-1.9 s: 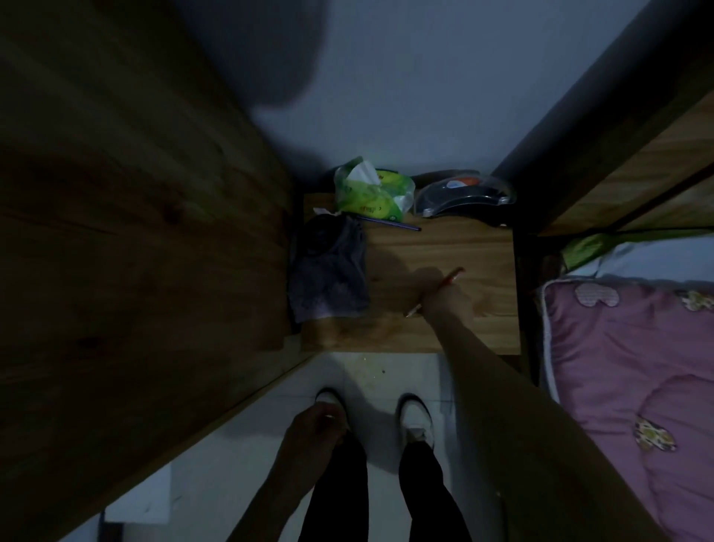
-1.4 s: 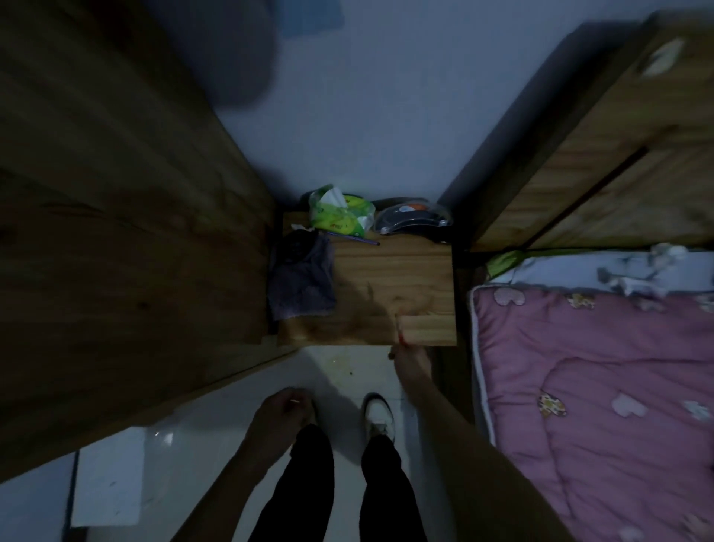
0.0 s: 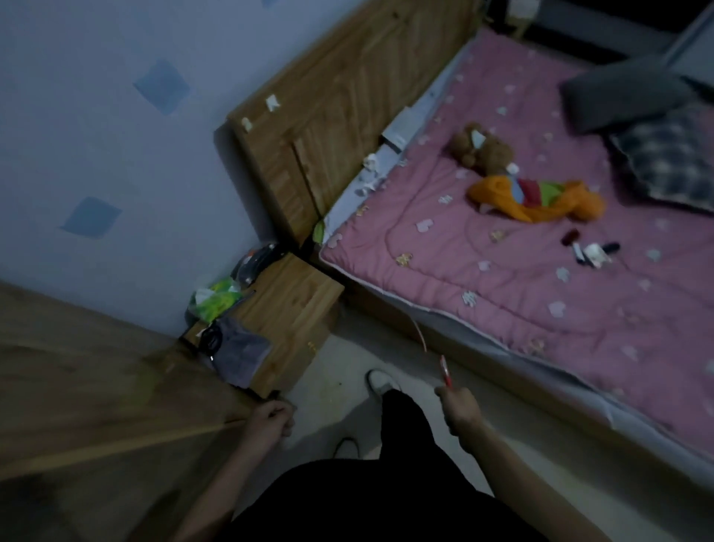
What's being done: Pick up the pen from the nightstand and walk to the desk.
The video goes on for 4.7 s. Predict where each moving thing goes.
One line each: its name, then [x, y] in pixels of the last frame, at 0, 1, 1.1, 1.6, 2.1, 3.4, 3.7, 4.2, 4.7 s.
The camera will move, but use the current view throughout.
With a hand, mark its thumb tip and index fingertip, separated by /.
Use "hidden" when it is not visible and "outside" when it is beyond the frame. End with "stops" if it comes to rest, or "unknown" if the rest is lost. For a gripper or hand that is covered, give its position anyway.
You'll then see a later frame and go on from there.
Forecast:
red pen barrel: [446, 374] outside outside outside outside outside outside outside outside
left hand: [284, 415]/[291, 419] outside outside outside outside outside outside outside outside
right hand: [439, 395]/[442, 405] outside outside outside outside outside outside outside outside

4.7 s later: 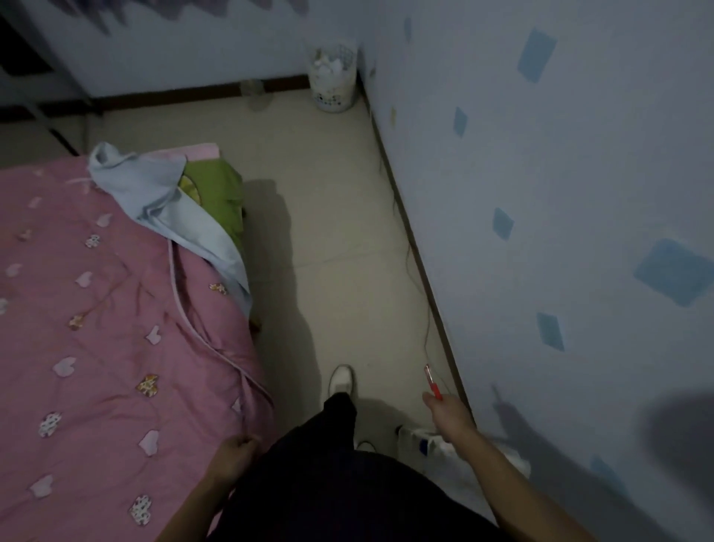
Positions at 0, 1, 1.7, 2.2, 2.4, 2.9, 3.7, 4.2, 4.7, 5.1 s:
red pen barrel: [434, 386] [417, 201] [336, 74] [310, 33] [305, 32] [242, 4] outside outside outside outside
left hand: [255, 447]/[257, 461] [285, 187]/[289, 186] [266, 143]/[271, 139] [229, 74]/[232, 67] [220, 54]/[223, 51] [179, 38]/[183, 34] [108, 24]/[115, 26] [65, 7]/[70, 10] [32, 8]/[39, 8] outside/[1, 16]
right hand: [425, 395]/[428, 414] [410, 200]/[414, 212] [332, 74]/[338, 90] [310, 42]/[314, 38] [305, 37]/[310, 42] [245, 12]/[250, 7] outside outside outside outside

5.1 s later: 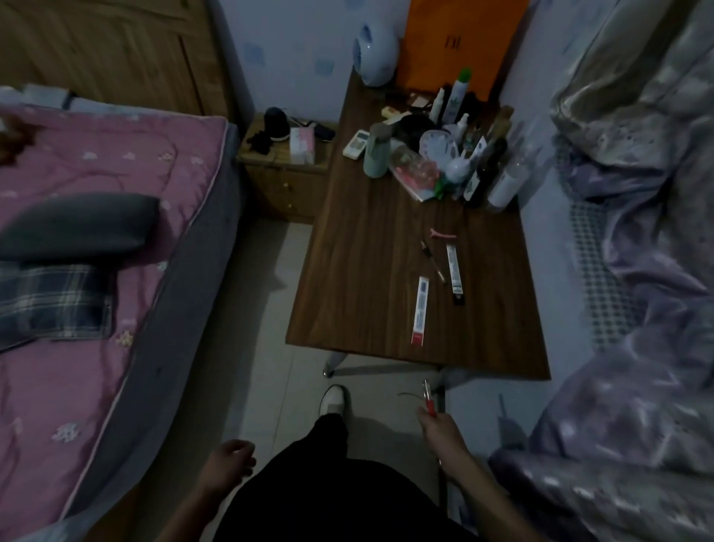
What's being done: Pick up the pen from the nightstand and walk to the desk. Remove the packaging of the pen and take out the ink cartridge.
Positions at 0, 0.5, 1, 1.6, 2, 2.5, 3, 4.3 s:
red pen barrel: [430, 402] [424, 321] [394, 285] [359, 294] [352, 304] [350, 302] [330, 292] [321, 287]
left hand: [250, 452]/[256, 461] [320, 320]/[319, 329] [369, 298]/[371, 299] [341, 295]/[341, 297] [356, 303]/[349, 310] [361, 293]/[338, 316] [331, 286]/[314, 303] [327, 288]/[324, 305]
right hand: [416, 412]/[423, 432] [410, 324]/[400, 339] [372, 283]/[372, 292] [371, 288]/[367, 292] [355, 291]/[357, 309] [360, 284]/[358, 302] [406, 265]/[406, 284] [371, 288]/[384, 289]

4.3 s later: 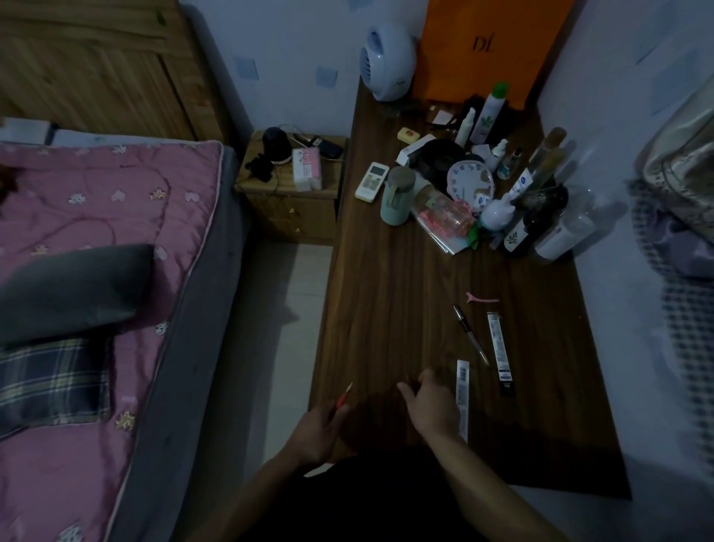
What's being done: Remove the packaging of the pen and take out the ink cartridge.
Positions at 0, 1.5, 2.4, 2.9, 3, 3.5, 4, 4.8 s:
red pen barrel: [340, 402] [363, 410] [361, 410] [361, 413] stops
left hand: [348, 404]/[345, 428] [374, 414]/[356, 439] [371, 414]/[355, 437] [370, 417]/[352, 441] [369, 416]/[355, 439] [373, 414]/[356, 439] [375, 414]/[351, 439] [380, 416]/[353, 444]
right hand: [400, 382]/[416, 379] [369, 392]/[370, 395] [368, 400]/[365, 389] [369, 403]/[366, 401] [369, 402]/[366, 400] [373, 399]/[372, 402] [372, 398]/[371, 403] [371, 403]/[373, 409]

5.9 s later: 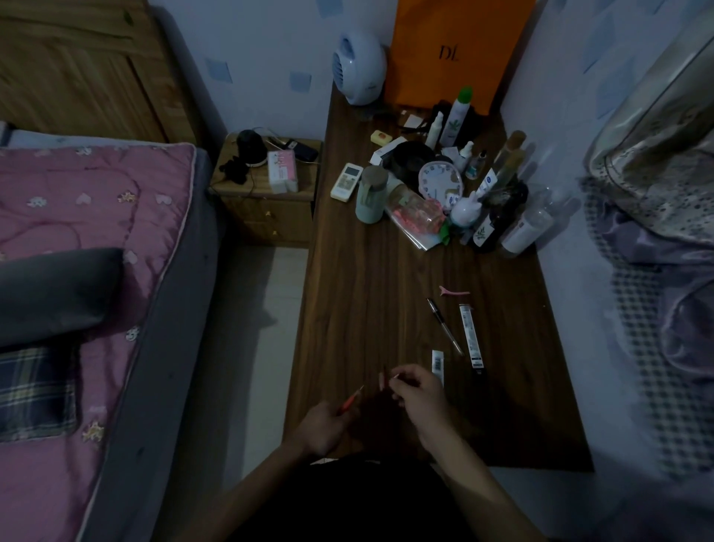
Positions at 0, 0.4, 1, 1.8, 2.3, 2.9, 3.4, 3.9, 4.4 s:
red pen barrel: [347, 403] [343, 393] [343, 391] [357, 406] [359, 410] [355, 412] [347, 393] [346, 385] [349, 380]
thin ink cartridge: hidden hidden hidden hidden [382, 400] [408, 386] [428, 371] [421, 365] [419, 366]
left hand: [357, 407]/[342, 435] [354, 395]/[349, 424] [353, 391]/[347, 418] [371, 405]/[364, 438] [369, 414]/[343, 443] [367, 414]/[344, 443] [365, 390]/[362, 404] [352, 383]/[350, 396] [354, 383]/[346, 379]
right hand: [390, 381]/[388, 371] [393, 381]/[390, 375] [392, 386]/[389, 381] [367, 389]/[361, 388] [390, 371]/[380, 375] [441, 347]/[427, 341] [421, 371]/[414, 373] [404, 378]/[404, 376] [400, 383]/[407, 378]

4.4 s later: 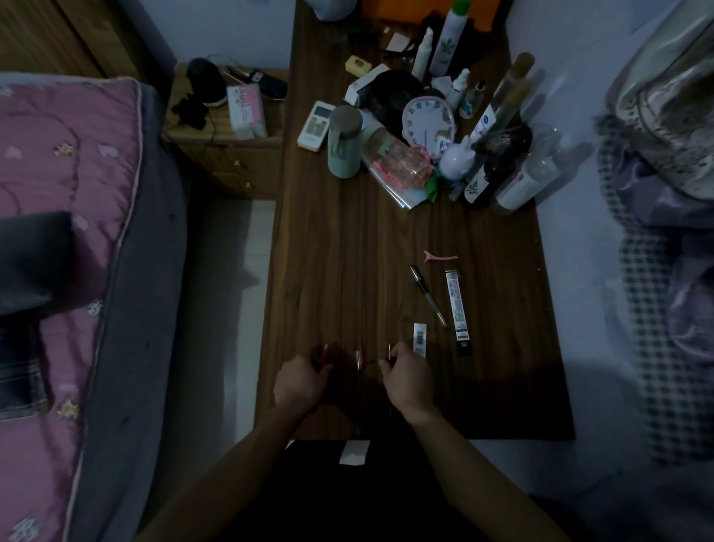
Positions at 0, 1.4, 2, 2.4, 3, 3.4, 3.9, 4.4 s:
red pen barrel: [324, 360] [334, 385] stops
thin ink cartridge: [389, 367] [382, 398] [382, 398] [382, 398] [382, 398] [382, 398] [382, 398] hidden
white refill packet with red end: [419, 342] [420, 387] [367, 429] [341, 444] [326, 419] [273, 453] [268, 460] [280, 468]
left hand: [329, 363]/[321, 358] [326, 387]/[322, 402] [365, 361]/[377, 366] [345, 339]/[364, 359] [357, 380]/[354, 391] [357, 401]/[356, 397] [348, 405]/[343, 420] [354, 414]/[348, 426]
right hand: [379, 360]/[386, 354] [421, 384]/[418, 388] [370, 409]/[374, 414] [352, 419]/[355, 424] [378, 382]/[358, 384] [363, 392]/[357, 388] [354, 396]/[353, 396] [359, 406]/[359, 408]

